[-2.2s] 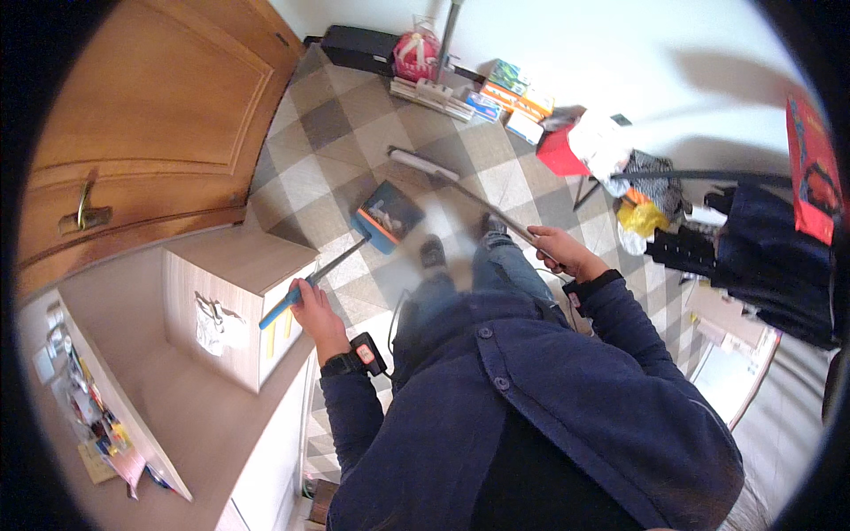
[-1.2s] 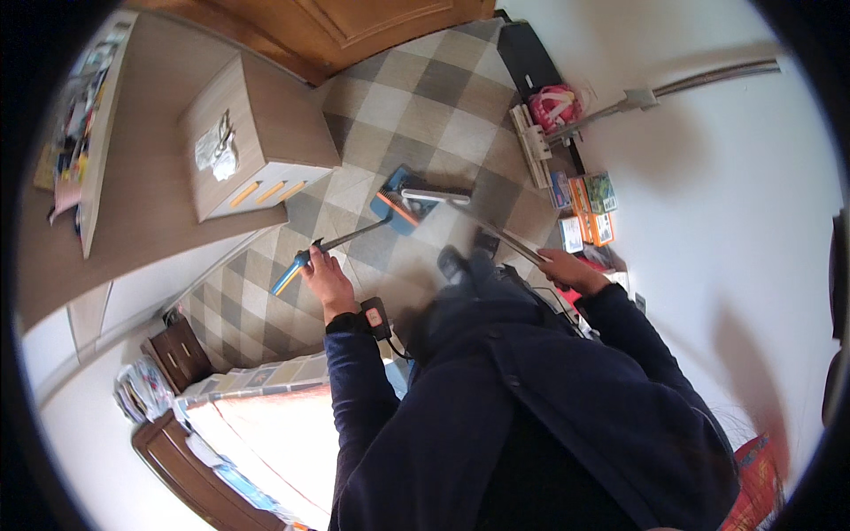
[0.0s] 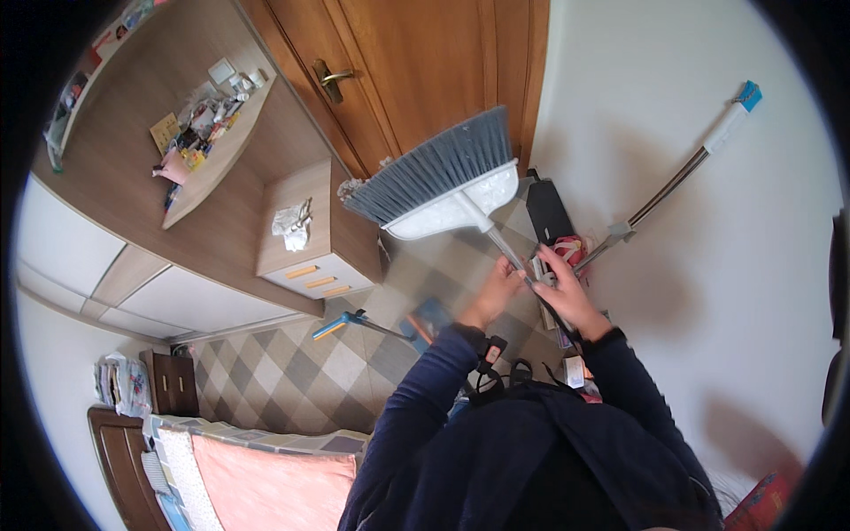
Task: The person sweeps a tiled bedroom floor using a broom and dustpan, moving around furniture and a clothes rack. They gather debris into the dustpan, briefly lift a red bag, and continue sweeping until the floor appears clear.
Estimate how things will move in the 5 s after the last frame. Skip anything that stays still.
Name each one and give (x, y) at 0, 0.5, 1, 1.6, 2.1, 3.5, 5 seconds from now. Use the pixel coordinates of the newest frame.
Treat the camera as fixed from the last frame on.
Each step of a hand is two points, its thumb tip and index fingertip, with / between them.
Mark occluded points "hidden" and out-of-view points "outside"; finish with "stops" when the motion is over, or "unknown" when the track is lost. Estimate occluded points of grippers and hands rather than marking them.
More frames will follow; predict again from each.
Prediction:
broom with gray bristles and metal handle: (467, 206) (515, 253) (524, 297) (522, 301) (522, 304) (518, 305) (579, 311)
gray clump of dust and lint: (349, 190) (361, 209) (386, 271) (380, 256) (382, 257) (488, 264) (404, 304)
left hand: (524, 272)/(525, 259) (436, 291)/(434, 280) (400, 279)/(389, 250) (395, 257)/(394, 250) (399, 255)/(398, 252) (501, 269)/(491, 252) (414, 301)/(405, 301)
right hand: (540, 290)/(546, 255) (524, 288)/(521, 278) (537, 321)/(536, 302) (539, 326)/(539, 312) (539, 331)/(539, 314) (528, 337)/(533, 332) (582, 341)/(584, 342)

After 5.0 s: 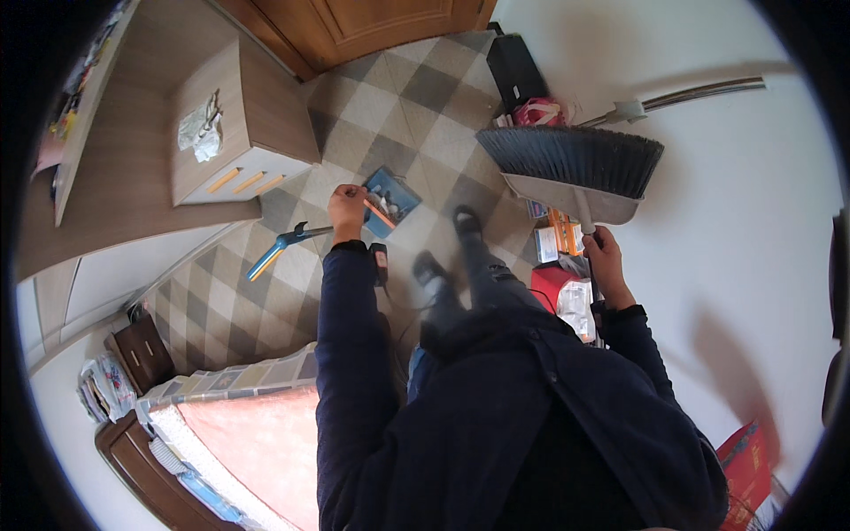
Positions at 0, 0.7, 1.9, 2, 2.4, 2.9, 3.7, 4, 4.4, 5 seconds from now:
broom with gray bristles and metal handle: (580, 199) (563, 177) (290, 121) (289, 120) (403, 24) (474, 48) (464, 81) (459, 87) (452, 82) (444, 39)
blue long-handled dustpan: (384, 204) (384, 204) (384, 204) (384, 204) (384, 204) (382, 174) (386, 144) stops
left hand: (364, 187)/(353, 187) (350, 190)/(349, 189) (302, 127)/(314, 127) (303, 136)/(314, 133) (298, 247)/(278, 229) (314, 258)/(298, 243) (353, 157)/(348, 144) (353, 178)/(350, 166) (428, 129)/(423, 116) (297, 140)/(286, 131)
right hand: (584, 236)/(586, 236) (573, 205)/(575, 207) (538, 252)/(541, 225) (543, 255)/(547, 232) (512, 171)/(513, 166) (489, 110)/(488, 112) (512, 135)/(510, 134) (491, 139)/(487, 144) (466, 136)/(453, 126) (486, 59)/(479, 57)

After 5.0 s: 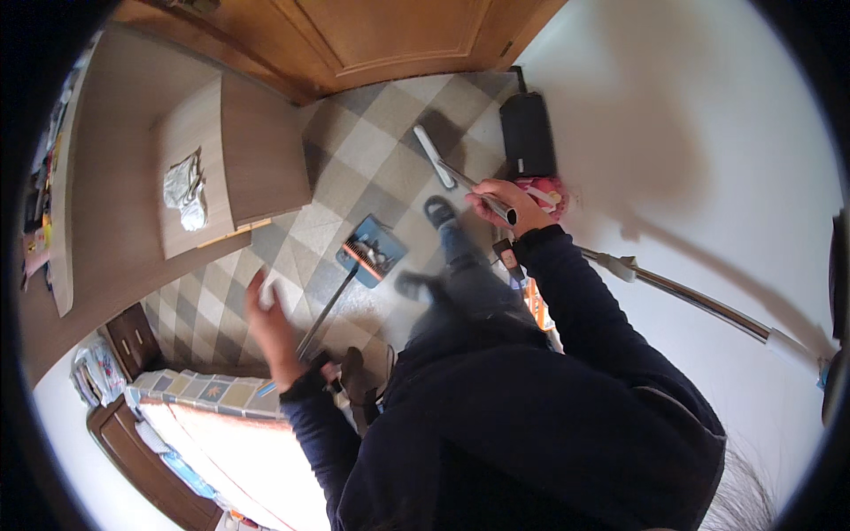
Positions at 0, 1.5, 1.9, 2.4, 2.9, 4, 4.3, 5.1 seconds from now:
broom with gray bristles and metal handle: (440, 163) (414, 130) (435, 85) (414, 80) (319, 144) (340, 142) (375, 129) (366, 132)
left hand: (276, 291)/(265, 277) (277, 355)/(275, 352) (278, 348)/(276, 345) (280, 345)/(274, 340) (328, 283)/(327, 272) (466, 245)/(475, 242) (442, 245)/(450, 233) (277, 375)/(275, 375)
right hand: (480, 202)/(474, 196) (462, 180)/(465, 186) (464, 160)/(462, 151) (463, 123)/(470, 126) (377, 150)/(374, 142) (417, 176)/(410, 160) (456, 167)/(452, 160) (471, 174)/(461, 159)

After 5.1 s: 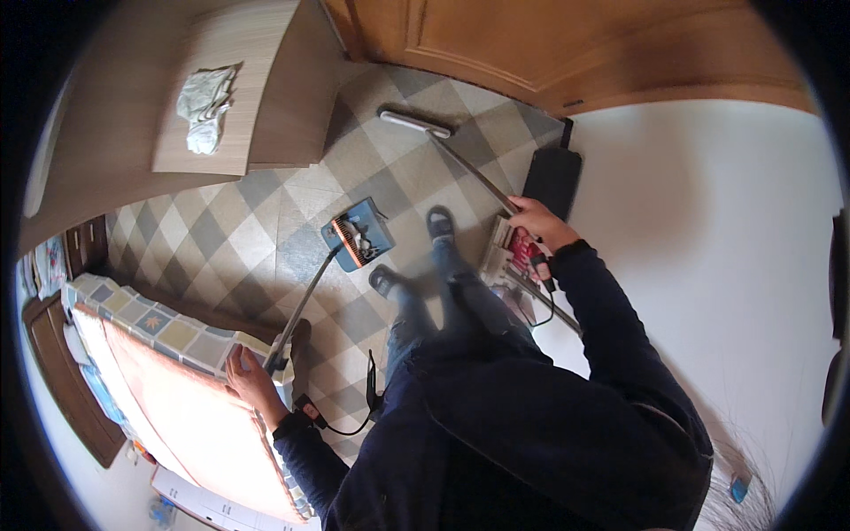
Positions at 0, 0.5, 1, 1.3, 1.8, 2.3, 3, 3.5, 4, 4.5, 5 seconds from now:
broom with gray bristles and metal handle: (429, 131) (384, 109) (381, 85) (361, 125) (414, 116) (446, 171) (440, 173) (359, 237) (376, 233) (325, 218) (349, 197)
blue long-handled dustpan: (353, 236) (353, 236) (353, 236) (353, 236) (353, 236) (353, 236) (341, 247) (314, 282) (317, 296) stops
left hand: (247, 349)/(243, 347) (266, 338)/(265, 332) (268, 339)/(269, 333) (264, 337)/(266, 330) (264, 339)/(266, 332) (277, 366)/(269, 343) (270, 369)/(256, 366) (270, 405)/(261, 406) (277, 416)/(271, 416) (276, 414)/(272, 415) (289, 407)/(282, 409)
right hand: (513, 222)/(506, 200) (455, 192)/(449, 178) (441, 153)/(436, 151) (431, 190)/(429, 183) (498, 205)/(495, 185) (507, 240)/(504, 225) (509, 228)/(508, 225) (463, 268)/(461, 250) (427, 263)/(432, 266) (415, 275)/(417, 240) (453, 235)/(452, 220)

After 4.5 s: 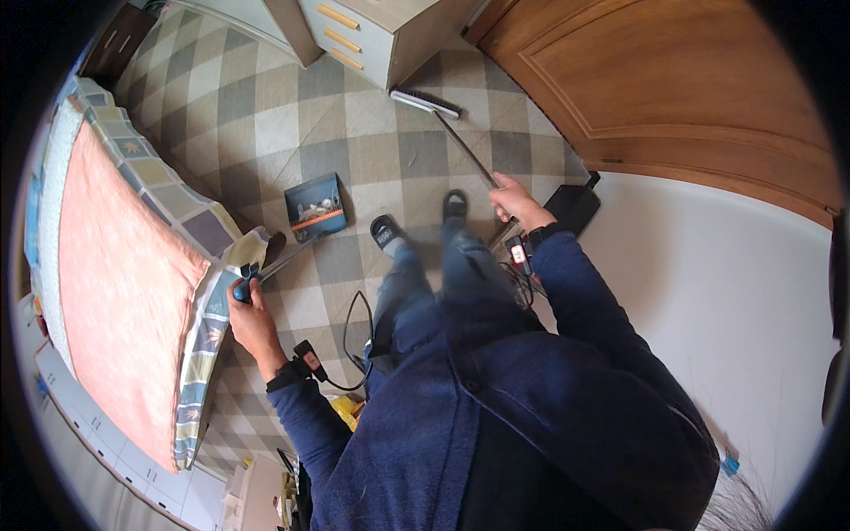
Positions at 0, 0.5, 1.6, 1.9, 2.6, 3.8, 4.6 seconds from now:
broom with gray bristles and metal handle: (433, 110) (456, 111) (401, 146) (432, 165) (369, 163) (313, 149) (312, 167)
blue long-handled dustpan: (316, 212) (319, 211) (316, 224) (317, 246) (321, 246) (320, 240) (321, 239)
left hand: (253, 279)/(242, 283) (282, 273)/(266, 276) (276, 321)/(258, 319) (282, 334)/(266, 330) (278, 330)/(264, 328) (286, 309)/(271, 312) (288, 307)/(272, 309)
right hand: (491, 198)/(496, 176) (527, 187)/(524, 178) (499, 226)/(490, 208) (491, 228)/(485, 214) (464, 225)/(457, 202) (421, 182)/(410, 169) (424, 189)/(411, 181)

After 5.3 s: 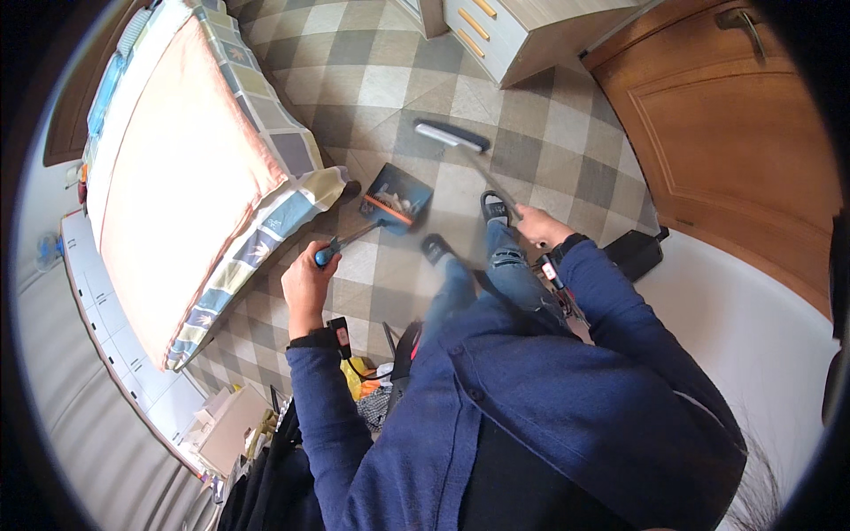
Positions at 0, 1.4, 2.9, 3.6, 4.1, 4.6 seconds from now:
broom with gray bristles and metal handle: (460, 143) (404, 169) (376, 192) (374, 258) (394, 270) (370, 274)
blue long-handled dustpan: (393, 202) (393, 234) (399, 288) (399, 304) (399, 310) (378, 330)
left hand: (338, 257)/(325, 247) (331, 284)/(319, 272) (413, 362)/(399, 366) (415, 352)/(403, 355) (414, 359)/(403, 363) (406, 389)/(402, 394)
right hand: (524, 223)/(518, 209) (520, 258)/(514, 232) (495, 158)/(482, 157) (485, 194)/(462, 191) (473, 212)/(467, 215) (484, 186)/(462, 185)

